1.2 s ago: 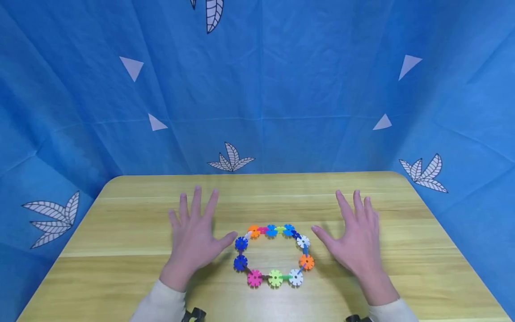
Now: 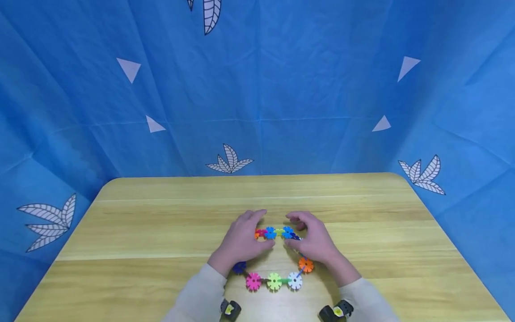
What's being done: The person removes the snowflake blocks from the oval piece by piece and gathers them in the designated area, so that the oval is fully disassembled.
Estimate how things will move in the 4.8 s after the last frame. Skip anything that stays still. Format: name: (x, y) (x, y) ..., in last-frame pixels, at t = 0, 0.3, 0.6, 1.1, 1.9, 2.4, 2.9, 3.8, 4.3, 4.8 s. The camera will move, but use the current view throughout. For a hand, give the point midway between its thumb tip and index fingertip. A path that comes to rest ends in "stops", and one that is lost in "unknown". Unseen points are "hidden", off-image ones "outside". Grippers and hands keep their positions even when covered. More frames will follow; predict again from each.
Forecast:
multicolored snowflake block chain: (274, 282) (275, 282) (275, 282) (274, 282) (276, 285) (278, 288) (274, 291) (273, 297) (274, 299) (271, 294)
lime green snowflake block: (279, 231) (279, 231) (279, 232) (279, 232) (279, 233) (278, 235) (277, 237) (279, 241) (281, 243) (290, 238)
light blue snowflake block: (288, 233) (288, 232) (289, 232) (289, 231) (290, 231) (289, 234) (289, 235) (290, 239) (291, 241) (301, 238)
white snowflake block: hidden hidden hidden hidden hidden hidden (299, 252) (304, 259) (305, 261) (310, 260)
left hand: (272, 224) (273, 229) (275, 231) (276, 233) (275, 236) (278, 239) (276, 240) (278, 244) (278, 246) unknown
right hand: (287, 227) (283, 231) (282, 233) (282, 233) (283, 234) (280, 237) (280, 238) (281, 244) (283, 246) (292, 244)

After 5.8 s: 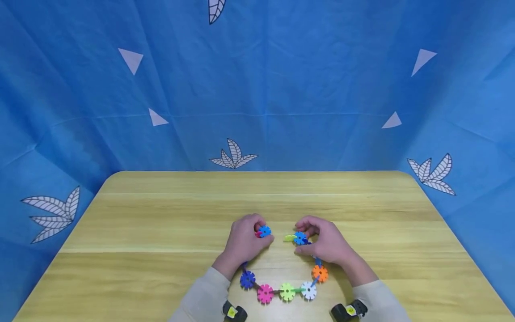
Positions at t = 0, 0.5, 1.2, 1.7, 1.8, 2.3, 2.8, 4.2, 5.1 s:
lime green snowflake block: (290, 237) (288, 237) (287, 235) (287, 235) (287, 234) (289, 235) (266, 224) (228, 217) (219, 218)
white snowflake block: hidden hidden (311, 254) (310, 254) (310, 254) (311, 253) (312, 252) (312, 254) (310, 242)
left hand: (271, 231) (278, 234) (287, 238) (288, 237) (288, 237) (288, 238) (267, 228) (230, 216) (221, 216)

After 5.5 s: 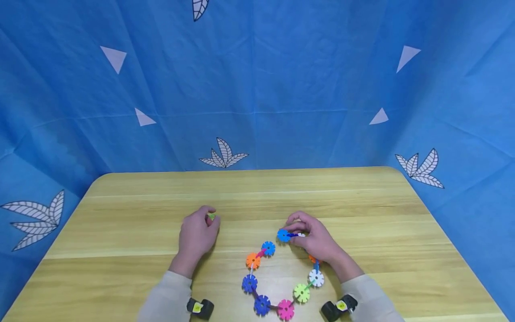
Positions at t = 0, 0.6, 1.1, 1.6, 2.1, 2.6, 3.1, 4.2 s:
left hand: (220, 213) (236, 216) (252, 221) (267, 231) (274, 233) (282, 236) (283, 237) (283, 241)
right hand: (290, 231) (291, 236) (287, 235) (292, 235) (289, 234) (289, 235) (289, 237) (286, 243)

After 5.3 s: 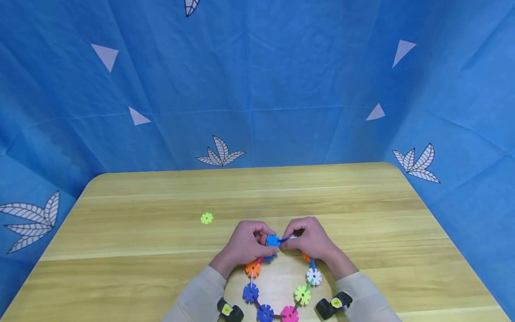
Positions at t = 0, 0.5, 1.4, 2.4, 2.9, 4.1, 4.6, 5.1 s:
light blue snowflake block: (273, 241) (266, 235) (259, 229) (225, 222) (222, 216) stops
dark blue snowflake block: (284, 239) (286, 236) (281, 233) (277, 235) (276, 236) stops
left hand: (278, 240) (273, 234) (265, 228) (232, 221) (229, 214) (229, 216) (242, 227) (262, 234)

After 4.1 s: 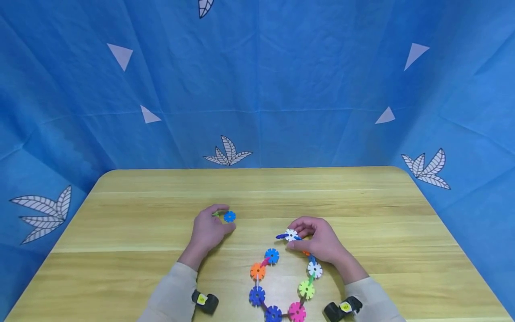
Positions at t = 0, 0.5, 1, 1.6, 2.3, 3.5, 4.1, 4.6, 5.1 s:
dark blue snowflake block: (282, 236) (281, 237) (279, 236) (278, 236) (272, 234) (237, 226) (217, 221) (202, 218) (197, 217)
left hand: (235, 216) (248, 227) (268, 234) (283, 239) (276, 237) (240, 228) (221, 223) (206, 220) (200, 218)

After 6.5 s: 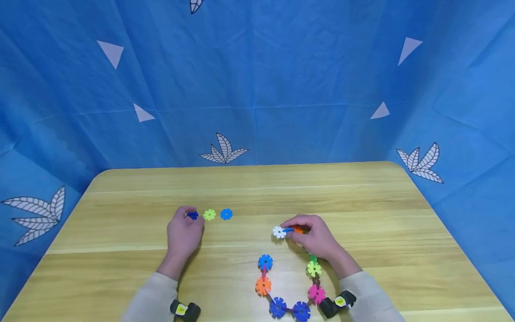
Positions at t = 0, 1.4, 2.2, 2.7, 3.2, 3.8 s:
left hand: (202, 213) (257, 229) (283, 231) stops

